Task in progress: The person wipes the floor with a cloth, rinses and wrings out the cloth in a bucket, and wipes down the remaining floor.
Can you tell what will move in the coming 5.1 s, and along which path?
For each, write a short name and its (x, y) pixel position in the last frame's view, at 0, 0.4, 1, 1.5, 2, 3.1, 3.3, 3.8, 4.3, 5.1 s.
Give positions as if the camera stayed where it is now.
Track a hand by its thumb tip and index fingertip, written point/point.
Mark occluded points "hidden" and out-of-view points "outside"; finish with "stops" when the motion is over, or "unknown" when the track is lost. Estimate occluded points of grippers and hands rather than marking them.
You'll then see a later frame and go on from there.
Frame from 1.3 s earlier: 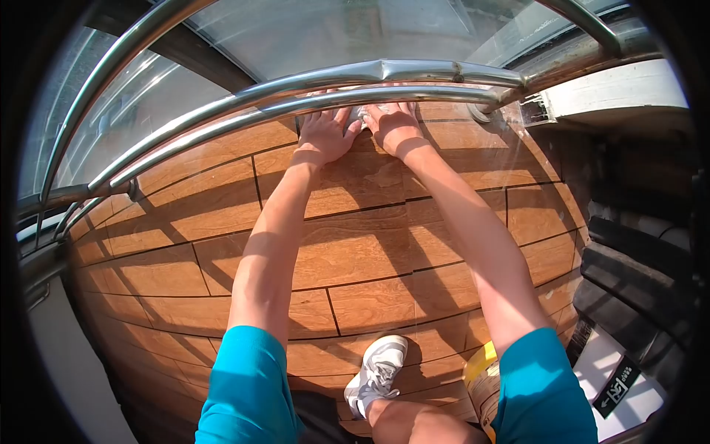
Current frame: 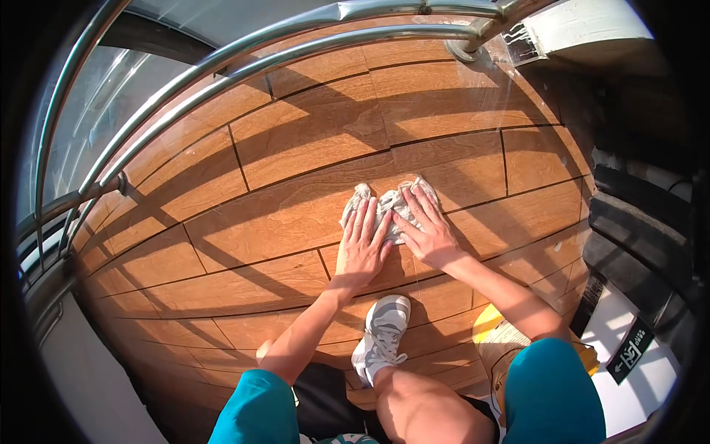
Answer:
white cleaning cloth: (389, 206) (318, 176) (182, 148) (162, 128) (210, 217) (355, 151) (373, 91) (421, 230) (490, 88) (495, 77)
left hand: (393, 242)/(390, 211) (323, 200)/(298, 163) (185, 163)/(162, 153) (156, 138)/(145, 126) (216, 233)/(192, 214) (358, 168)/(340, 136) (374, 104)/(357, 73) (416, 260)/(407, 230) (487, 107)/(485, 77) (490, 95)/(489, 68)
right hand: (405, 236)/(394, 216) (338, 198)/(319, 170) (189, 161)/(179, 146) (164, 132)/(159, 115) (227, 230)/(210, 211) (354, 170)/(357, 142) (376, 104)/(372, 80) (421, 253)/(418, 233) (489, 99)/(488, 79) (491, 82)/(492, 63)

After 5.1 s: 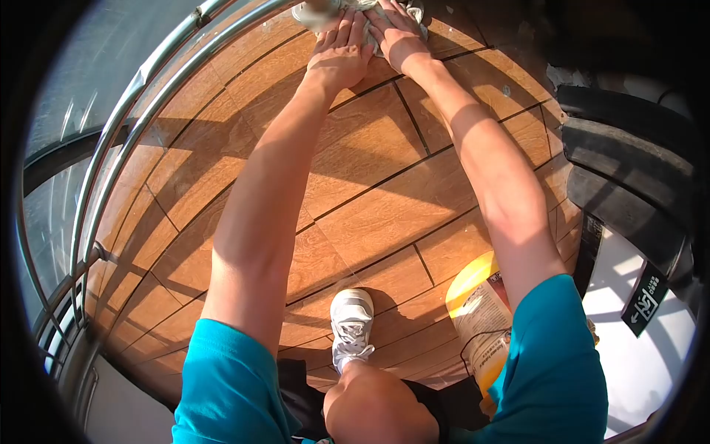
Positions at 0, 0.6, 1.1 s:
white cleaning cloth: (372, 22) (320, 143) (269, 266)
left hand: (368, 46)/(356, 17) (317, 173)/(304, 138) (282, 294)/(260, 273)
right hand: (372, 29)/(366, 9) (329, 161)/(314, 137) (283, 282)/(266, 270)

